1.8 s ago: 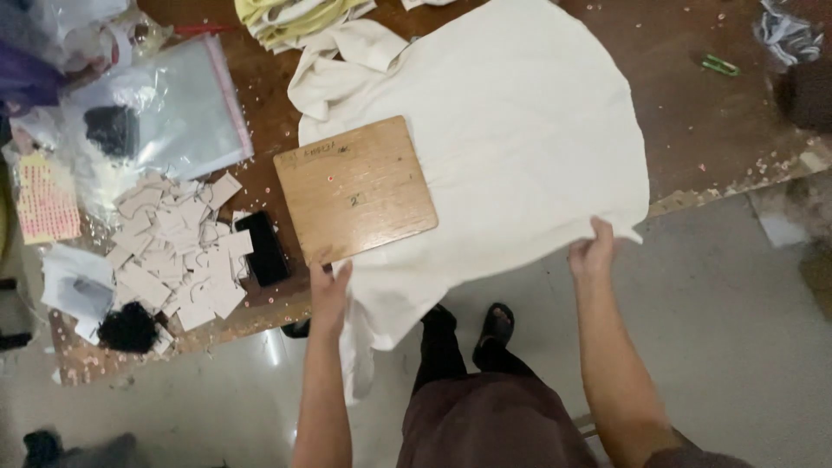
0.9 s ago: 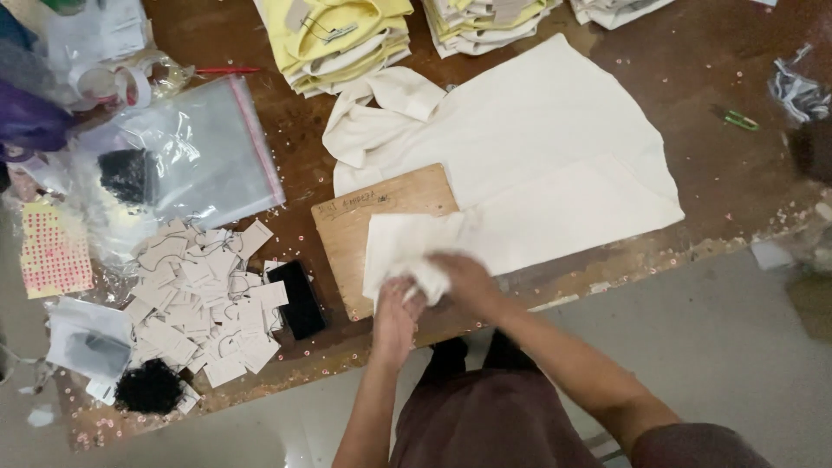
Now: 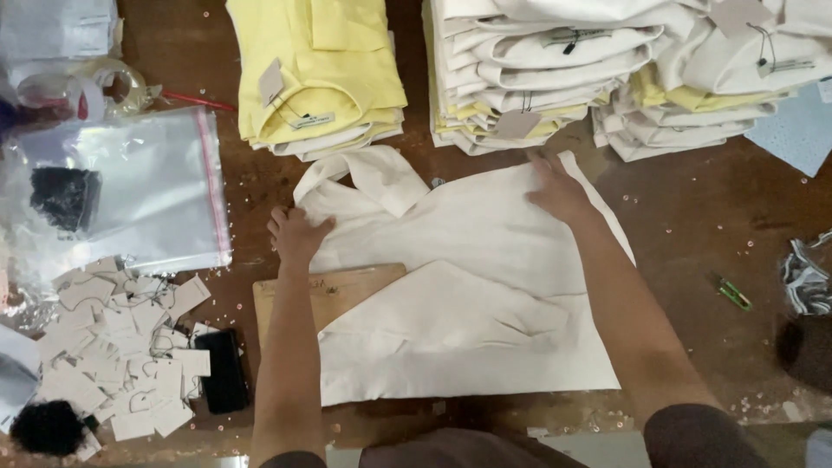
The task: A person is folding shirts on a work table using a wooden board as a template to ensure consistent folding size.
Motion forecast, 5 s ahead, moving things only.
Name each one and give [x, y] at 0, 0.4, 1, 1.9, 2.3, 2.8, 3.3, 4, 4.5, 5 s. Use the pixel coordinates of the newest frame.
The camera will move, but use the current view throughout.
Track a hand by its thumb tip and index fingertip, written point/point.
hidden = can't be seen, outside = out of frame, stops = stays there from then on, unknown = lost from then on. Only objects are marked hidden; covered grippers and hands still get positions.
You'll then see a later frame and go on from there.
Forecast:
cream long-sleeved shirt: [462, 286] [463, 320] [463, 323] [468, 335] [466, 319] [452, 316] [430, 327] [375, 342] [362, 338] [381, 365]
wooden folding board: [325, 296] [325, 296] [325, 296] [325, 296] [325, 296] [325, 296] [325, 296] [325, 296] [299, 310] [476, 350]
left hand: [335, 218]/[302, 216] [330, 349]/[315, 330] [326, 378]/[317, 360] [352, 384]/[338, 362] [474, 356]/[449, 337] [635, 401]/[637, 368] [562, 425]/[522, 416] [321, 414]/[326, 400] [283, 424]/[286, 420] outside/[391, 463]
right hand: [532, 197]/[535, 164] [571, 345]/[568, 333] [392, 263]/[402, 259] [318, 327]/[336, 288] [630, 302]/[647, 277] [615, 295]/[618, 278] [593, 344]/[565, 338] [294, 350]/[286, 342] [336, 315]/[344, 290] [421, 354]/[404, 351]

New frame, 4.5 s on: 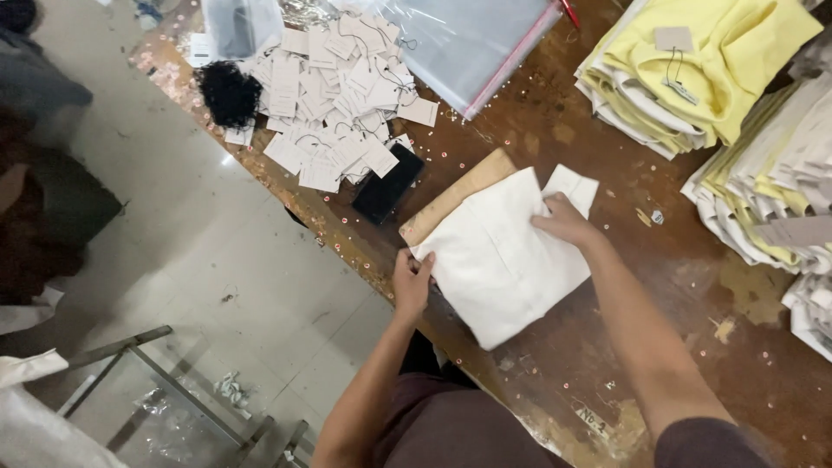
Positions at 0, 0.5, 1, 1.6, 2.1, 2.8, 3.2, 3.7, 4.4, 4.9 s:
cream long-sleeved shirt: [501, 257] [508, 291] [528, 289] [517, 264] [491, 205] [514, 206] [528, 218] [528, 218] [523, 249] [537, 255]
wooden folding board: [455, 195] [569, 352] [585, 300] [683, 359] [674, 352] stops
paper hang tag: [417, 110] [417, 110] [417, 110] [417, 110] [417, 110] [459, 135] [518, 215] [561, 309] [546, 341] [543, 345]
left hand: [429, 256]/[421, 257] [468, 368]/[472, 359] [516, 364]/[501, 348] [480, 314]/[473, 317] [410, 174]/[409, 165] [452, 125]/[458, 120] [530, 224]/[532, 215] [525, 301]/[525, 288] [511, 323]/[512, 319] [515, 301]/[517, 301]
right hand: [534, 221]/[544, 211] [572, 305]/[558, 292] [566, 342]/[570, 338] [629, 337]/[664, 330] [452, 245]/[474, 222] [504, 241]/[531, 216] [530, 259]/[541, 244] [651, 332]/[644, 337] [512, 320]/[506, 322] [517, 345]/[523, 330]

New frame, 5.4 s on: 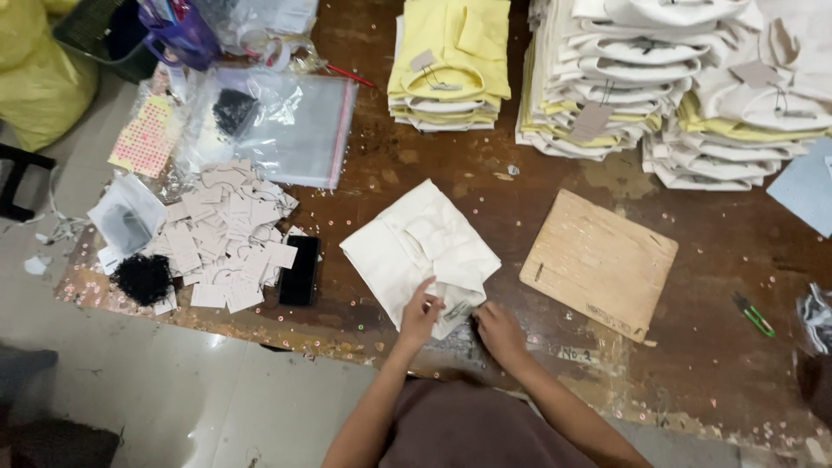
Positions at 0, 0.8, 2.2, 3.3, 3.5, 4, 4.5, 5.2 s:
cream long-sleeved shirt: [420, 254] [418, 251] [418, 251] [425, 293] [473, 277] outside [651, 2] [622, 0]
paper hang tag: [479, 328] [458, 340] [456, 336] [417, 280] [470, 260] outside outside outside
left hand: [438, 298]/[431, 277] [448, 312]/[451, 288] [455, 308]/[454, 292] [420, 297]/[394, 288] [468, 252]/[456, 236] outside outside [497, 209]/[494, 202]
right hand: [478, 321]/[473, 314] [456, 311]/[454, 309] [454, 314]/[450, 313] [456, 265]/[459, 262] [500, 228]/[499, 224] outside outside [656, 176]/[674, 166]

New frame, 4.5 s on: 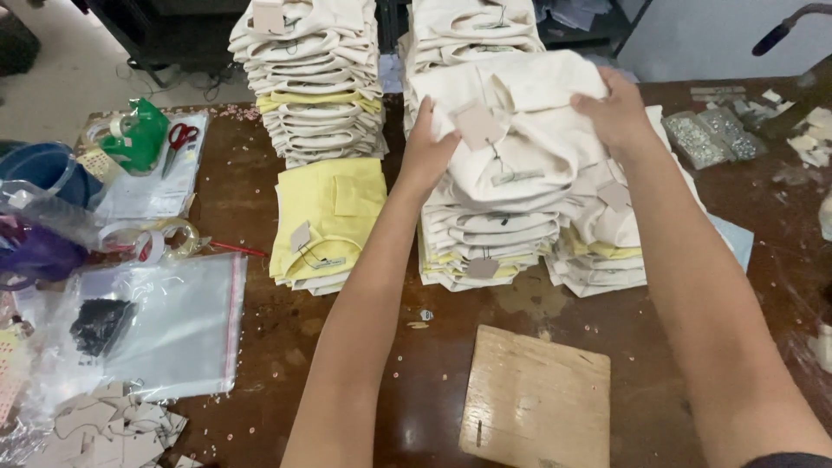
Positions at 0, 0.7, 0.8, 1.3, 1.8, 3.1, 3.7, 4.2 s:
cream long-sleeved shirt: [514, 126] [491, 124] stops
paper hang tag: [477, 126] [468, 143] stops
left hand: [458, 131]/[427, 101] [403, 411]/[401, 392] [422, 467]/[418, 444] outside outside outside outside outside
right hand: [570, 99]/[588, 74] [554, 351]/[568, 332] [524, 446]/[537, 426] outside outside outside outside outside/[373, 448]

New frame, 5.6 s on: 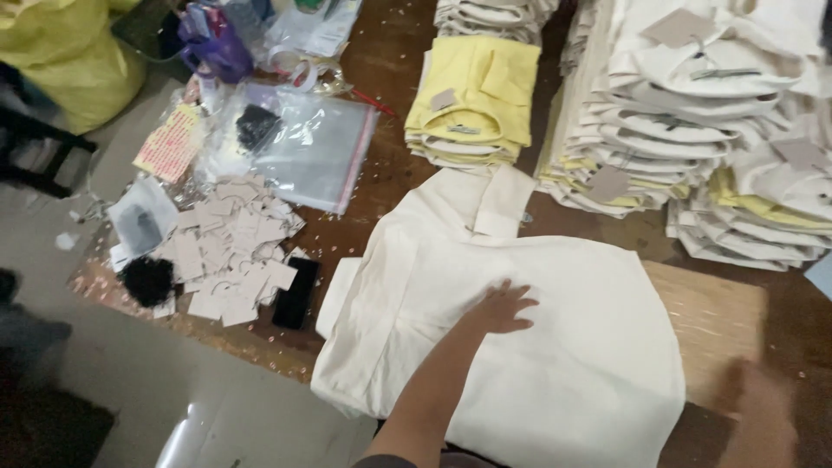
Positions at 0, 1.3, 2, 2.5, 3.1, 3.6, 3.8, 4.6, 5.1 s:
cream long-sleeved shirt: [507, 331] [502, 335] [496, 359] [506, 334] [485, 333] [505, 328] [503, 316] [483, 347] [470, 349]
left hand: [528, 323]/[533, 302] [281, 392]/[283, 381] [320, 367]/[313, 337] [299, 393]/[284, 371] [362, 363]/[372, 353] [376, 301]/[369, 302] [413, 225]/[401, 210] [363, 322]/[356, 318] [352, 324]/[350, 321]
right hand: [717, 353]/[738, 379] outside outside outside [460, 323]/[465, 299] [601, 389]/[596, 362] [601, 291]/[604, 270] [506, 327]/[512, 305] [467, 293]/[462, 284]

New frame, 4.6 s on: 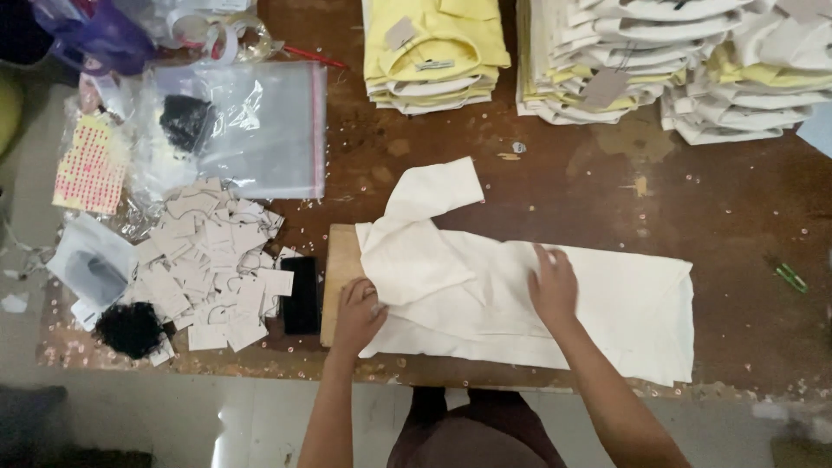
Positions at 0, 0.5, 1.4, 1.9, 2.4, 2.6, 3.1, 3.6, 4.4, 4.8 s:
wooden folding board: [341, 279] [341, 279] [341, 279] [341, 279] [341, 279] [341, 279] [341, 279] [341, 279] [347, 276] [530, 358]
cream long-sleeved shirt: [514, 296] [503, 303] [501, 330] [514, 320] [527, 313] [530, 311] [493, 308] [453, 320] [398, 308] [456, 318]
left hand: [387, 309]/[378, 307] [377, 314]/[373, 311] [386, 316]/[409, 313] [404, 343]/[392, 323] [594, 375]/[591, 344] [680, 399]/[675, 363] [602, 376]/[585, 366] [571, 394]/[528, 363] [339, 353]/[335, 357] [456, 414]/[459, 406]
right hand: [534, 272]/[535, 249] [489, 250]/[481, 242] [462, 296]/[445, 280] [416, 287]/[416, 262] [700, 297]/[709, 272] [674, 286]/[679, 261] [623, 293]/[607, 284] [525, 309]/[520, 312] [398, 255]/[402, 234] [491, 264]/[464, 246]

